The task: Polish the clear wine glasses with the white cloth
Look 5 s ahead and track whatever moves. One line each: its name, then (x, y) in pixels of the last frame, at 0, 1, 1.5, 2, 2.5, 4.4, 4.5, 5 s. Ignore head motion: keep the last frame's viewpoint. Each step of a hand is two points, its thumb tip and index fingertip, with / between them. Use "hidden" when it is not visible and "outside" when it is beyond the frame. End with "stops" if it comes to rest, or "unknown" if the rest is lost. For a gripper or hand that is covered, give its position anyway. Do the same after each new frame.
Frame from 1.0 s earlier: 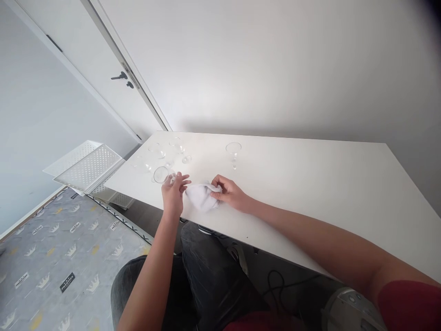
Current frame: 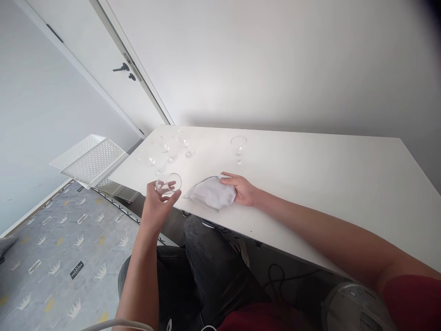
white cloth: (211, 194) (214, 195) (213, 194) (216, 190) (220, 184) (211, 187) (214, 194) (218, 197)
clear wine glass: (168, 187) (198, 194) (198, 191) (202, 191) (210, 188) (205, 190) (203, 190) (212, 190)
left hand: (181, 189)/(167, 182) (210, 199)/(199, 187) (208, 194)/(198, 184) (209, 194)/(200, 184) (203, 204)/(200, 197) (205, 206)/(204, 222) (208, 201)/(209, 218) (220, 207)/(223, 211)

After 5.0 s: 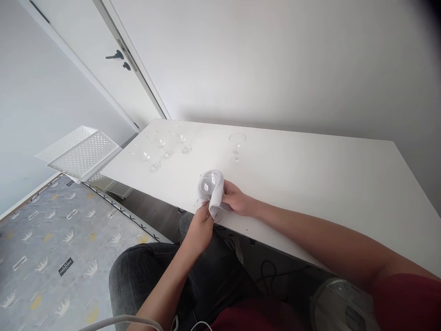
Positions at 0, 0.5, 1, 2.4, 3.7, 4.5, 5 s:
white cloth: (215, 196) (210, 219) (209, 192) (226, 206) (232, 243) stops
clear wine glass: (209, 188) (195, 199) (177, 195) (199, 206) (264, 156) (270, 147) (267, 146)
left hand: (216, 206)/(219, 210) (204, 197)/(197, 185) (177, 194)/(169, 182) (213, 223)/(203, 193) (270, 163)/(258, 148) (261, 187)/(265, 174) (261, 186)/(262, 171)
right hand: (211, 193)/(209, 190) (205, 217)/(210, 215) (213, 184)/(210, 190) (210, 191)/(209, 203) (225, 249)/(216, 249) stops

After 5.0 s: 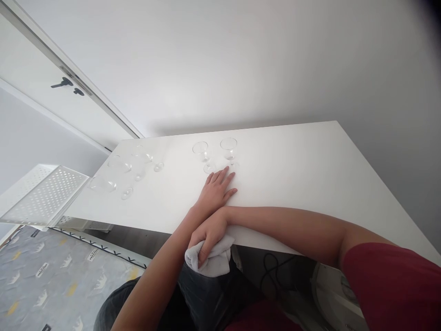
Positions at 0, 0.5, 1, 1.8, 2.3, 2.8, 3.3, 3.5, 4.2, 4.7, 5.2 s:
white cloth: (212, 258) (196, 231) (182, 206) (186, 205) (178, 232) (179, 231) (177, 222) (182, 217) (178, 214) (179, 195) (188, 200)
clear wine glass: (114, 184) (114, 184) (104, 193) (139, 234) (161, 241) (163, 239) (162, 233) (165, 230) (167, 228) (164, 200) (180, 198)
left hand: (235, 189)/(235, 174) (179, 195)/(183, 193) (125, 191)/(107, 194) (154, 233)/(142, 218) (178, 244)/(171, 224) (176, 246)/(172, 228) (172, 239)/(168, 233) (177, 235)/(165, 218) (181, 231)/(174, 220) (171, 203)/(180, 200) (188, 203)/(187, 220)

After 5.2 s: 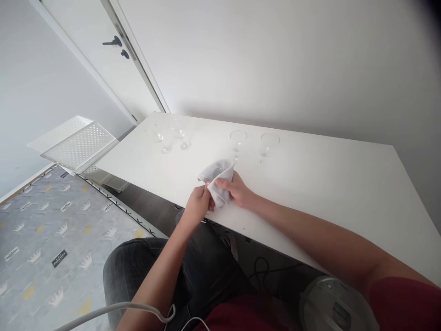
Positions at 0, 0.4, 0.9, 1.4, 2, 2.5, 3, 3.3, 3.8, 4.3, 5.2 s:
white cloth: (218, 181) (220, 174) (215, 185) (211, 197) (212, 183) (220, 180) (224, 247) (222, 242) (221, 239) (220, 239) (226, 244)
clear wine glass: (238, 142) (238, 142) (238, 142) (238, 142) (238, 142) (238, 142) (238, 142) (238, 142) (238, 142) (239, 137) (240, 132)
clear wine glass: (214, 177) (214, 173) (214, 165) (203, 173) (197, 177) (218, 195) (211, 159) (225, 158) (229, 161) (235, 154) (235, 154)
left hand: (215, 184)/(210, 199) (218, 176)/(216, 195) (211, 179)/(214, 185) (204, 169)/(204, 161) (211, 175)/(193, 162) (231, 199)/(206, 180) (222, 164)/(204, 147) (235, 164)/(220, 147) (235, 175)/(227, 156) (234, 172)/(241, 159) (242, 190)/(250, 188)
right hand: (216, 180)/(213, 181) (224, 167)/(215, 176) (217, 175)/(214, 187) (210, 181)/(205, 186) (207, 188)/(205, 191) (210, 187)/(207, 189) (236, 260)/(219, 255) (233, 258)/(217, 254) (231, 258)/(217, 253) (228, 256)/(214, 252) (244, 262)/(226, 263)

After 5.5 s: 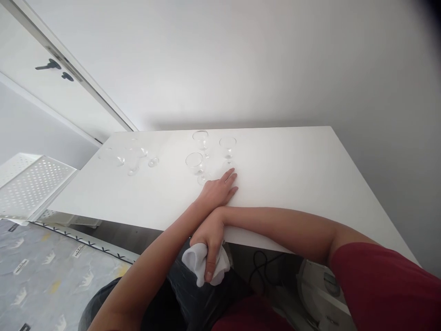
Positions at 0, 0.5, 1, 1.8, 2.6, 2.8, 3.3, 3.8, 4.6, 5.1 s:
white cloth: (203, 263) (201, 260) (200, 261) (181, 212) (183, 189) (181, 190) (184, 187) (183, 191) (184, 196) (185, 199)
clear wine glass: (228, 149) (225, 138) stops
clear wine glass: (146, 153) (146, 153) (146, 153) (146, 153) (141, 151) (149, 156) (158, 168) (171, 179) (173, 184) (172, 186)
left hand: (236, 188)/(238, 177) (240, 174)/(241, 164) (207, 191)/(205, 180) (151, 170)/(146, 170) (134, 154)/(141, 150) (132, 159)/(141, 150) (157, 170)/(160, 162) (167, 176)/(179, 170) (161, 174)/(173, 175) (158, 172)/(168, 182)
right hand: (224, 275)/(206, 285) (219, 273)/(203, 279) (210, 278)/(200, 279) (181, 220)/(177, 206) (193, 191)/(190, 181) (187, 182)/(185, 178) (189, 191)/(188, 174) (183, 204)/(183, 178) (184, 206)/(176, 174) (183, 204)/(175, 175)

